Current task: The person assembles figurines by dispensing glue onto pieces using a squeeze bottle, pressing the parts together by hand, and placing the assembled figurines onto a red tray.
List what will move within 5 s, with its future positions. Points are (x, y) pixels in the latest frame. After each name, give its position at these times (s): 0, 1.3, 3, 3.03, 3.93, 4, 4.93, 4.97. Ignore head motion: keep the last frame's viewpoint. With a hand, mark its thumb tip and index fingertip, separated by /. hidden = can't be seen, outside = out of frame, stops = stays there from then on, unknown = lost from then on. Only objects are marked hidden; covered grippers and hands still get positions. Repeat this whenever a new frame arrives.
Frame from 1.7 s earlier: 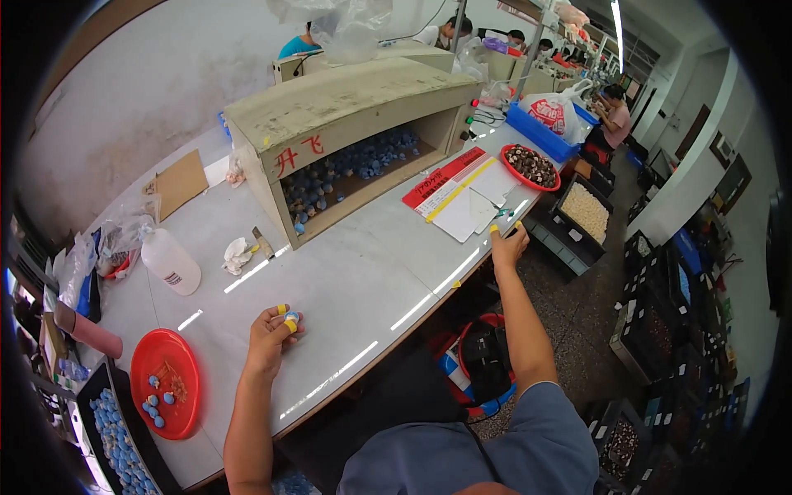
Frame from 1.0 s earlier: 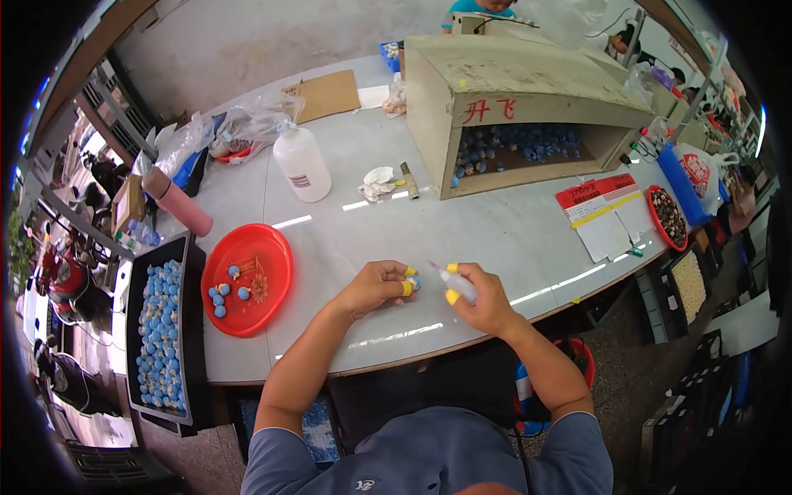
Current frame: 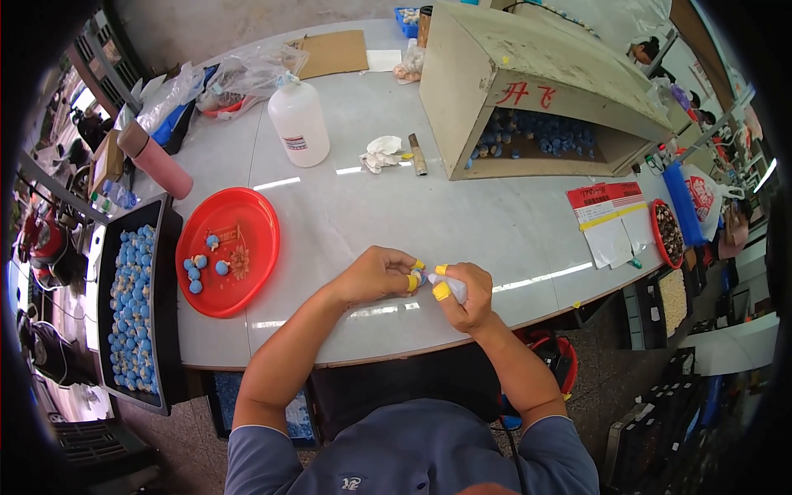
small glue squeeze bottle: (449, 287) (450, 294) (613, 271) (617, 271) (640, 262) (640, 262) hidden hidden
blue and cream figurine head: (417, 276) (414, 270) (402, 263) (399, 262) (401, 255) (404, 254) (393, 227) (393, 229)
small blue figurine shell piece: hidden hidden hidden hidden (563, 188) (545, 171) (402, 226) (402, 227)
left hand: (418, 281)/(422, 271) (414, 271)/(416, 264) (411, 266)/(413, 255) (403, 267)/(407, 255) (402, 256)/(403, 246) (404, 255)/(405, 246) (391, 227)/(390, 221) (390, 227)/(389, 221)
right hand: (440, 283)/(446, 272) (434, 289)/(444, 283) (599, 268)/(606, 267) (604, 268)/(611, 268) (558, 191)/(565, 176) (543, 179)/(548, 162) (407, 234)/(401, 224) (406, 232)/(402, 222)

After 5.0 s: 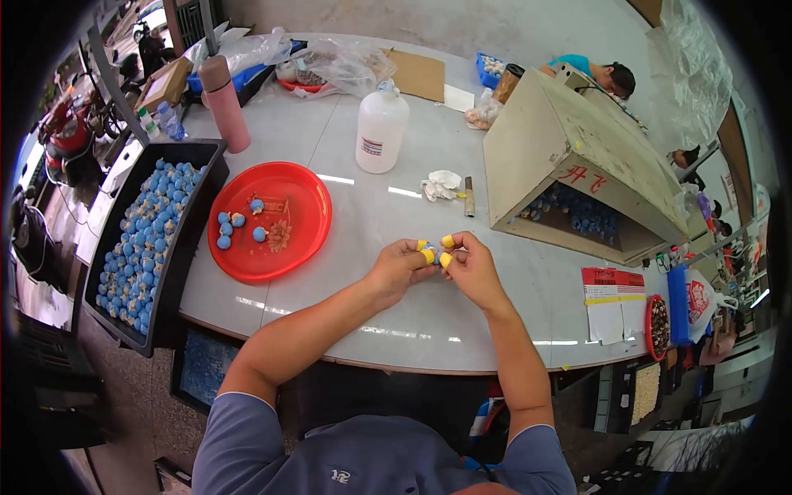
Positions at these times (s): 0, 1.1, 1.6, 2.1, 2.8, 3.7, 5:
blue and cream figurine head: (431, 254) (444, 260) (445, 263) (446, 265) (450, 262) (446, 266) (436, 254)
left hand: (430, 251)/(428, 246) (434, 258)/(443, 255) (438, 261)/(445, 257) (441, 262)/(443, 259) (439, 256)/(445, 257) (440, 254)/(440, 264) (428, 247)/(428, 248)
right hand: (442, 260)/(441, 250) (454, 266)/(453, 248) (455, 268)/(455, 252) (457, 270)/(457, 254) (449, 265)/(451, 258) (450, 248)/(445, 263) (451, 251)/(446, 249)

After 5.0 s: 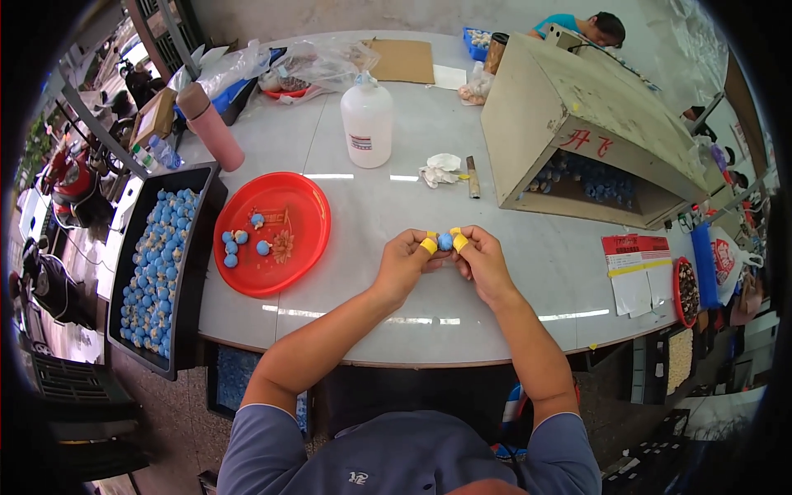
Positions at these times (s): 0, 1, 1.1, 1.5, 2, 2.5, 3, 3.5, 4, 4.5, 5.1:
blue and cream figurine head: (444, 243) (445, 252) (445, 251) (446, 248) (446, 251) (446, 252) (445, 248) (444, 251) (441, 247) (299, 202) (271, 216)
small blue figurine shell piece: (444, 241) (445, 252) (445, 251) (446, 247) (446, 251) (445, 252) (445, 248) (444, 251) (441, 246) (299, 201) (270, 215)
left hand: (434, 237)/(435, 237) (439, 257)/(439, 250) (438, 258)/(438, 251) (436, 250)/(437, 243) (438, 251)/(439, 243) (439, 251)/(438, 246) (435, 237)/(438, 237) (436, 239)/(438, 238) (446, 243)/(441, 245) (285, 201)/(307, 188) (362, 207)/(372, 199)
right hand: (459, 237)/(454, 236) (453, 255)/(451, 249) (454, 253)/(451, 246) (455, 250)/(449, 240) (454, 250)/(451, 244) (451, 251)/(450, 247) (453, 249)/(446, 244) (455, 248)/(447, 247) (454, 249)/(447, 242) (466, 229)/(460, 222) (543, 190)/(553, 180)

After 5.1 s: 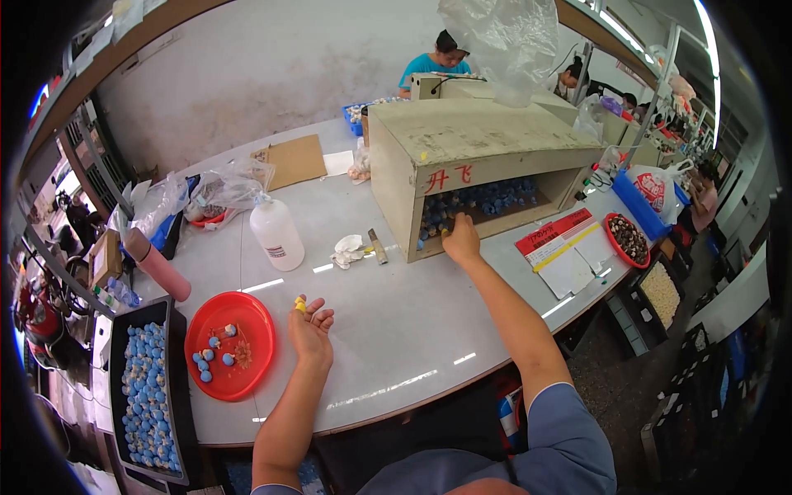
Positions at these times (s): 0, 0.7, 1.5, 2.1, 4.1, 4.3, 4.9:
small glue squeeze bottle: (601, 272) (601, 272) (601, 272) (594, 282) (409, 353) stops
blue and cream figurine head: hidden (417, 281) (369, 329) (374, 333) (389, 341) stops
left hand: (299, 305)/(305, 295) (366, 314)/(366, 307) (371, 327)/(372, 320) (372, 336)/(373, 325) (388, 342)/(391, 335) stops
right hand: (449, 231)/(455, 217) (422, 287)/(417, 273) (473, 312)/(478, 297) (584, 282)/(596, 284) (405, 356)/(411, 346) stops

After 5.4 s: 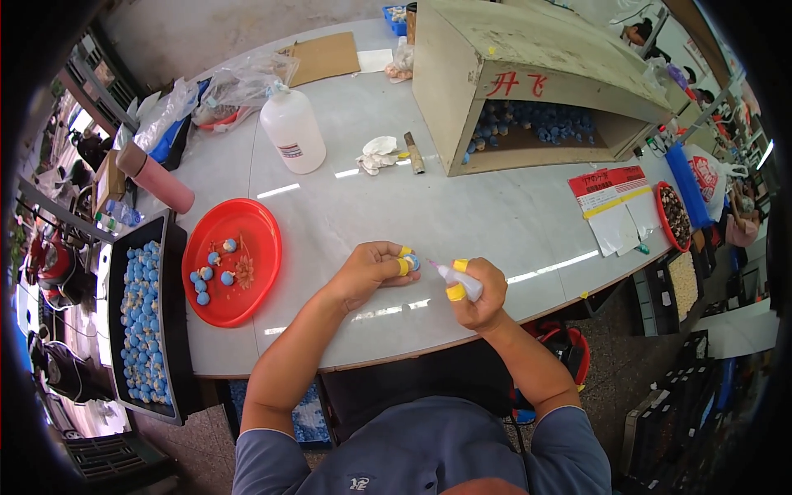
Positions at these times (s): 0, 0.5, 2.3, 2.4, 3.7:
small glue squeeze bottle: (463, 283) (547, 258) (651, 249) (651, 249) hidden
blue and cream figurine head: (412, 262) (411, 253) (407, 250) (411, 248) (407, 232)
small blue figurine shell piece: hidden hidden (566, 146) (566, 151) (408, 226)
left hand: (409, 262)/(414, 257) (406, 253)/(412, 248) (408, 254)/(407, 245) (406, 252)/(404, 242) (395, 232)/(404, 226)
right hand: (449, 282)/(459, 269) (539, 264)/(547, 250) (561, 148)/(566, 139) (550, 150)/(553, 141) (419, 230)/(409, 217)

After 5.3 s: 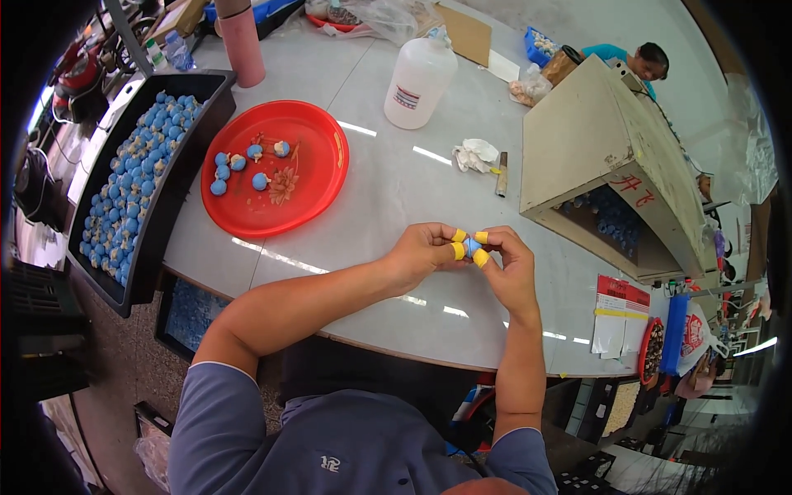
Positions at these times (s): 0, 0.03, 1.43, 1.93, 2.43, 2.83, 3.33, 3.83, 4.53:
blue and cream figurine head: (470, 249) (470, 249) (455, 252) (455, 255) (454, 254) (449, 224) (455, 236) stops
small blue figurine shell piece: (471, 246) (471, 246) (458, 247) (456, 251) (456, 250) (450, 222) (456, 235) stops
left hand: (464, 244)/(468, 241) (464, 244)/(468, 241) (454, 236)/(451, 247) (455, 241)/(451, 250) (455, 241)/(450, 249) (450, 219)/(447, 222) (450, 234)/(450, 232) (447, 242)/(444, 237) (452, 235)/(450, 229)
right hand: (478, 253)/(479, 238) (477, 253)/(478, 238) (464, 235)/(462, 254) (465, 240)/(465, 257) (463, 239)/(467, 259) (473, 231)/(466, 235) (469, 238)/(464, 233) (462, 249)/(460, 243) (463, 245)/(462, 234)

